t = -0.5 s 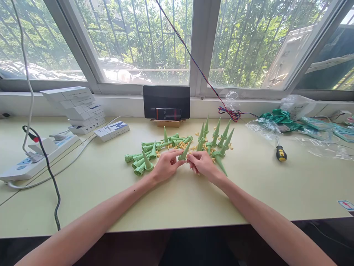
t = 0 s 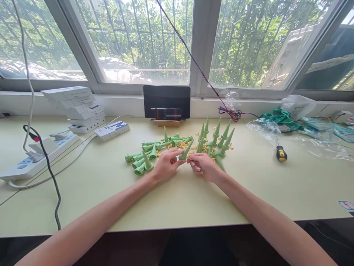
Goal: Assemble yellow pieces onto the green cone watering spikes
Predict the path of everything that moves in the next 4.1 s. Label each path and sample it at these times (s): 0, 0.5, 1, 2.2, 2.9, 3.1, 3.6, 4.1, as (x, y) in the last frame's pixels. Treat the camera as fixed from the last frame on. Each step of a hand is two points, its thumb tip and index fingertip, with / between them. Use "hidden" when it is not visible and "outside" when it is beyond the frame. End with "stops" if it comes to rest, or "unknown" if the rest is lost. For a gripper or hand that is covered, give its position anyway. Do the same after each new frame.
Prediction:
left hand: (186, 160)/(187, 152) (185, 159)/(190, 152) (186, 160)/(190, 156) (186, 161)/(187, 159) (183, 158)/(185, 150) (184, 159)/(187, 151) (185, 158)/(185, 163) (185, 155)/(185, 157)
right hand: (187, 154)/(190, 162) (187, 154)/(190, 162) (187, 154)/(191, 164) (188, 156)/(195, 167) (183, 159)/(186, 159) stops

